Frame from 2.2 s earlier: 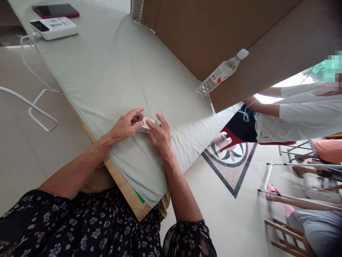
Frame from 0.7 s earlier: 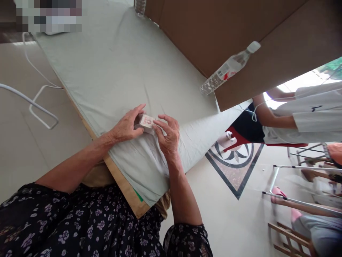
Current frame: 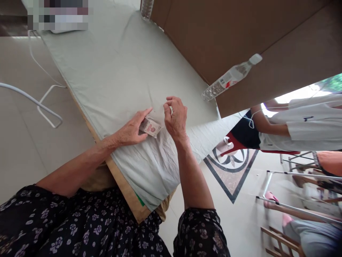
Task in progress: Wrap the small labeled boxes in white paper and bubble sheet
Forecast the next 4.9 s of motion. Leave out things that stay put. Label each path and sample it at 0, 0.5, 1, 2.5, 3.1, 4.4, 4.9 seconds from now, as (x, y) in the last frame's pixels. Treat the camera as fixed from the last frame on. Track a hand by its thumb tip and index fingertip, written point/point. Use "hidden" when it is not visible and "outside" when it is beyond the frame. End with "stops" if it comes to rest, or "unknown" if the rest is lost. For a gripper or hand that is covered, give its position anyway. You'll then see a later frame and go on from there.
small cream box with red label: (150, 128) (144, 137) (148, 136) (148, 136) (169, 128) (191, 130) (178, 125)
left hand: (145, 134)/(153, 108) (150, 130)/(153, 115) (147, 120)/(148, 113) (144, 115)/(144, 113) (142, 139)/(143, 114) (142, 142)/(146, 121) (142, 144)/(146, 118)
right hand: (165, 104)/(162, 106) (177, 99)/(175, 104) (165, 118)/(163, 121) (153, 151)/(150, 145) (165, 131)/(171, 119) (166, 132)/(166, 127) (171, 130)/(179, 118)

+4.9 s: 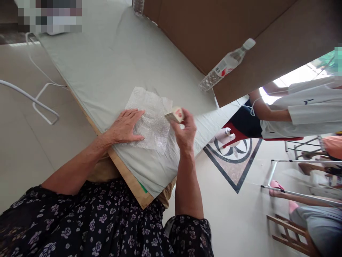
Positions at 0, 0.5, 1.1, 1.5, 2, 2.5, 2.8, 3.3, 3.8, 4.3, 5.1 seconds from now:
small cream box with red label: (175, 116) (147, 123) (145, 123) (147, 123) (148, 123) (147, 124) (144, 125) (140, 122) (139, 122) (144, 125) (153, 126)
white paper and bubble wrap sheet: (148, 120) (148, 120) (148, 120) (149, 114) (152, 112) (154, 113) (153, 112) (150, 113) (151, 113) (156, 114) (158, 114)
left hand: (142, 137)/(144, 112) (142, 136)/(143, 111) (138, 132)/(142, 115) (142, 126)/(138, 127) (147, 118)/(141, 120) (146, 119)/(141, 121) (145, 118)/(142, 119) (132, 117)/(129, 112) (134, 117)/(129, 120) (142, 120)/(143, 120) (148, 123)/(151, 125)
right hand: (169, 121)/(177, 110) (144, 128)/(146, 114) (147, 148)/(142, 144) (154, 127)/(152, 130) (152, 120)/(154, 123) (161, 120)/(159, 118) (145, 131)/(142, 123) (142, 126)/(139, 122) (142, 125)/(139, 123) (142, 130)/(141, 126) (159, 123)/(173, 116)

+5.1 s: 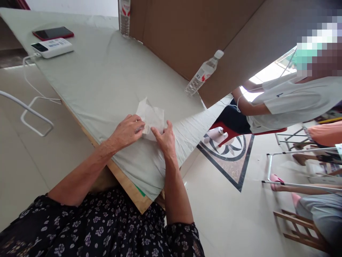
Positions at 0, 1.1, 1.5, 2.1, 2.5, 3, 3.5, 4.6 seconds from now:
left hand: (141, 128)/(144, 130) (141, 129)/(148, 125) (140, 129)/(149, 115) (138, 130)/(143, 114) (139, 128)/(141, 117) (141, 130)/(147, 114) (141, 130)/(150, 115) (142, 129)/(141, 110)
right hand: (151, 127)/(165, 120) (151, 121)/(160, 114) (144, 121)/(155, 111) (146, 131)/(144, 115) (142, 132)/(141, 115) (149, 131)/(149, 116) (152, 116)/(162, 111) (145, 120)/(146, 121)

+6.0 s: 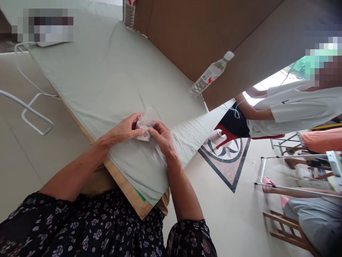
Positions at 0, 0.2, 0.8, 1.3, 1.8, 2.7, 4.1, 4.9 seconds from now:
small cream box with red label: (143, 133) (142, 132) (142, 128) (141, 130) (143, 128) (142, 125) (141, 135) (140, 134)
left hand: (146, 132)/(146, 116) (144, 130)/(143, 113) (143, 125)/(143, 113) (140, 120)/(142, 113) (139, 127)/(139, 111) (137, 130)/(138, 109) (144, 131)/(145, 117) (137, 119)/(139, 109)
right hand: (149, 127)/(148, 122) (149, 126)/(148, 122) (144, 115)/(146, 117) (140, 138)/(140, 129) (138, 137)/(147, 113) (148, 126)/(145, 125) (163, 96)/(161, 98) (166, 118)/(163, 124)

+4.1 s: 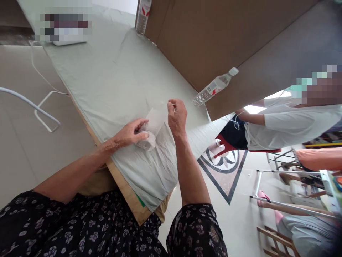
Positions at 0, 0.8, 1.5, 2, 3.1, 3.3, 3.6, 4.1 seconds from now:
white paper and bubble wrap sheet: (152, 128) (153, 129) (150, 132) (151, 131) (148, 128) (151, 127) (147, 136) (146, 136)
left hand: (149, 135)/(150, 122) (143, 123)/(145, 113) (88, 151)/(90, 151) (75, 122)/(64, 129) (137, 117)/(137, 113) (145, 127)/(145, 119) (131, 141)/(131, 137) (135, 149)/(138, 126)
right hand: (170, 103)/(168, 105) (171, 124)/(167, 130) (166, 125)/(168, 123) (166, 127)/(168, 123) (169, 125)/(175, 118) (165, 127)/(161, 120) (150, 157)/(144, 154) (165, 127)/(168, 115)

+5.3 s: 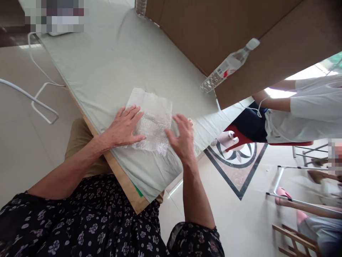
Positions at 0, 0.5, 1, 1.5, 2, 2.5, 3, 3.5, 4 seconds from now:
small cream box with red label: (190, 124) (190, 124) (187, 127) (147, 125) stops
white paper and bubble wrap sheet: (149, 121) (148, 122) (147, 121) (147, 121) (147, 121) (147, 121) (150, 116) (150, 112) (151, 114)
left hand: (144, 136)/(143, 113) (141, 134)/(139, 113) (141, 135)/(138, 113) (141, 136)/(139, 113) (141, 135)/(139, 113) (128, 148)/(135, 142) (138, 127)/(138, 129) (146, 125)/(142, 125) (148, 122)/(142, 125)
right hand: (166, 129)/(171, 116) (154, 132)/(158, 121) (183, 128)/(193, 119) (147, 130)/(147, 116) (146, 132)/(148, 116) (148, 133)/(150, 116) (163, 129)/(156, 116) (152, 123)/(155, 127) (153, 123)/(154, 127)

